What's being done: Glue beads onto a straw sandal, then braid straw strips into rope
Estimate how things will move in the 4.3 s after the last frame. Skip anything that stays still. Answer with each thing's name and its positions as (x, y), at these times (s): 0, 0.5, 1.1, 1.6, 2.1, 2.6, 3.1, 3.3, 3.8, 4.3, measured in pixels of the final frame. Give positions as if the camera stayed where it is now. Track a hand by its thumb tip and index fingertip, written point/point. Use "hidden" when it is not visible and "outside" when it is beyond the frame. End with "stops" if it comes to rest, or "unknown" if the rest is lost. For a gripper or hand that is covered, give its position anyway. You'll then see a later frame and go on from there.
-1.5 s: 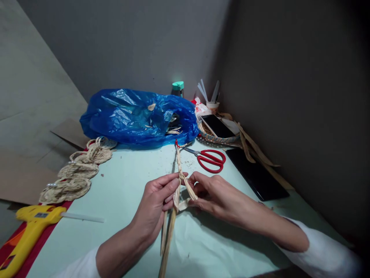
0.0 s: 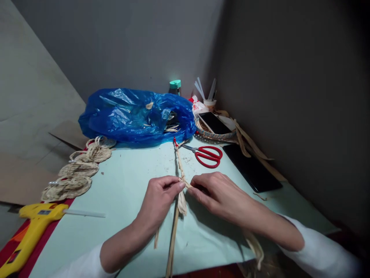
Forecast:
braided straw rope: (182, 179) (178, 177) (172, 190) (172, 192) (176, 189) (181, 190) (179, 190) (180, 190) (178, 183) (175, 193)
left hand: (187, 183)/(187, 189) (183, 189)/(179, 202) (183, 195)/(181, 197) (179, 197)/(171, 182) (170, 206)/(174, 215) (175, 198)/(176, 202) (189, 198)/(185, 194) (187, 199)/(183, 195) (186, 202)/(180, 210) (183, 200)/(181, 202)
right hand: (190, 189)/(201, 199) (188, 201)/(183, 202) (181, 187)/(183, 194) (174, 196)/(183, 206) (175, 194)/(175, 208) (182, 193)/(179, 199) (181, 201)/(174, 201) (183, 203)/(179, 205) (193, 218)/(185, 211) (187, 204)/(186, 202)

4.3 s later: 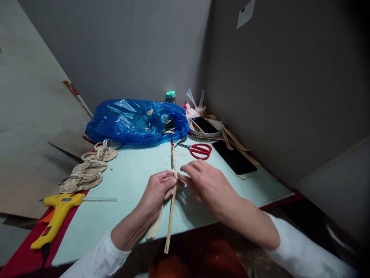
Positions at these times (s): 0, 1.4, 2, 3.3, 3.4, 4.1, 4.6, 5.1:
left hand: (181, 179)/(180, 182) (174, 173)/(175, 174) (187, 181)/(185, 186) (185, 179)/(188, 176) (186, 180)/(188, 179) (185, 180)/(179, 191) (185, 182)/(179, 192) (184, 183)/(179, 191)

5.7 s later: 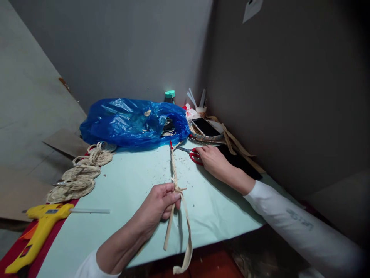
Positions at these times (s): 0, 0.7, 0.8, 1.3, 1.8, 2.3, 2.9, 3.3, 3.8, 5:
braided straw rope: (175, 183) (171, 181) (170, 182) (171, 182) (171, 179) (171, 185) (172, 186) (174, 187) (172, 182) (177, 191)
red-handled scissors: (194, 154) (209, 196) (204, 199) (196, 199) (201, 199) (195, 158) (204, 162) stops
left hand: (184, 193)/(180, 199) (179, 189)/(179, 190) (179, 190)/(179, 189) (180, 192)/(179, 192) (181, 192)/(176, 195) (183, 193)/(180, 202) (173, 198)/(174, 201) (172, 195)/(169, 204) (180, 205)/(183, 209) (182, 196)/(183, 200)
right hand: (201, 155)/(199, 154) (203, 216)/(201, 185) (197, 219)/(198, 191) (192, 207)/(192, 193) (204, 204)/(203, 206) (198, 167)/(197, 168) (174, 192)/(183, 205) (176, 192)/(180, 210) (175, 195)/(182, 209) (188, 196)/(184, 189)

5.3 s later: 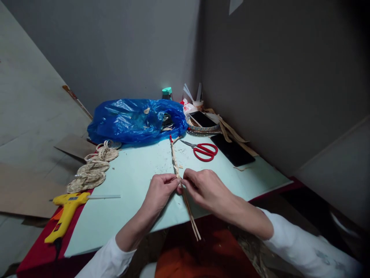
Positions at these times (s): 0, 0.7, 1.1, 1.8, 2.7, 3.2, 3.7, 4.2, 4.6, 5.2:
braided straw rope: (176, 175) (173, 174) (173, 174) (173, 173) (171, 171) stops
red-handled scissors: (201, 151) (201, 151) (201, 151) (201, 151) (197, 151) (202, 182) (196, 187) (196, 186) (197, 188) (199, 181)
left hand: (182, 180)/(181, 191) (178, 182)/(181, 176) (178, 181)/(182, 176) (179, 180)/(177, 180) (175, 179)/(174, 182) (174, 177)/(174, 180) (173, 179)/(175, 180) (173, 183)/(174, 180) (173, 179)/(172, 178) (172, 176)/(173, 179)
right hand: (184, 181)/(187, 186) (182, 188)/(182, 188) (184, 183)/(181, 184) (179, 178)/(185, 187) (205, 152)/(203, 151) (204, 189)/(195, 170) (199, 188)/(190, 177) (198, 187)/(189, 178) (199, 189)/(189, 179) (200, 181)/(192, 177)

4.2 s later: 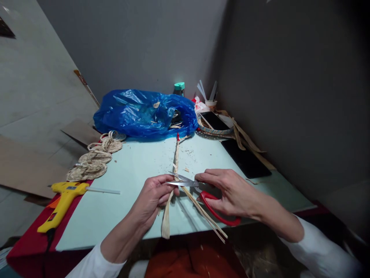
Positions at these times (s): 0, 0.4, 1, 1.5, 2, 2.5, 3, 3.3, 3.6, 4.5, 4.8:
red-handled scissors: (203, 195) (204, 197) (208, 189) (206, 192) (202, 192) (199, 187) (206, 175) (203, 181) (201, 180) (206, 179) (208, 157)
left hand: (178, 187)/(179, 184) (179, 184)/(178, 183) (179, 181)/(179, 184) (179, 181)/(179, 181) (177, 184)/(179, 181) (176, 186)/(181, 187) (179, 181)/(181, 189) (179, 181)/(183, 180) (179, 182)/(183, 180) (179, 181)/(178, 172) (178, 182)/(178, 172)
right hand: (205, 197)/(196, 185) (206, 199)/(196, 185) (209, 189)/(200, 183) (201, 202)/(199, 186) (201, 194)/(195, 184) (201, 187)/(196, 182) (206, 176)/(199, 171) (198, 186)/(198, 175) (195, 186)/(200, 181) (207, 175)/(204, 174) (211, 159)/(210, 154)

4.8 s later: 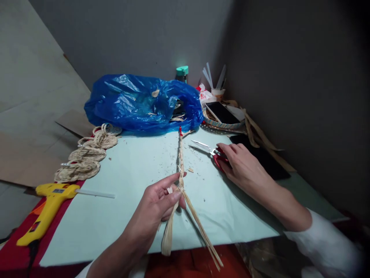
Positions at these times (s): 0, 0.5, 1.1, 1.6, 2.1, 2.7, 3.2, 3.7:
braided straw rope: (181, 178) (179, 179) (182, 177) (185, 182) (186, 181) (184, 189) (182, 182) (190, 180)
left hand: (183, 189)/(182, 174) (184, 192)/(181, 178) (184, 215)/(192, 219) (181, 194)/(183, 189) (192, 195)/(188, 204) (191, 199)/(193, 201) (180, 205)/(179, 211) (197, 230)/(198, 247)
right hand: (219, 158)/(218, 152) (180, 192)/(183, 205) (184, 193)/(185, 213) (188, 196)/(189, 214) (208, 207)/(201, 209) (193, 212)/(189, 211) (184, 196)/(195, 213) (194, 195)/(190, 206)

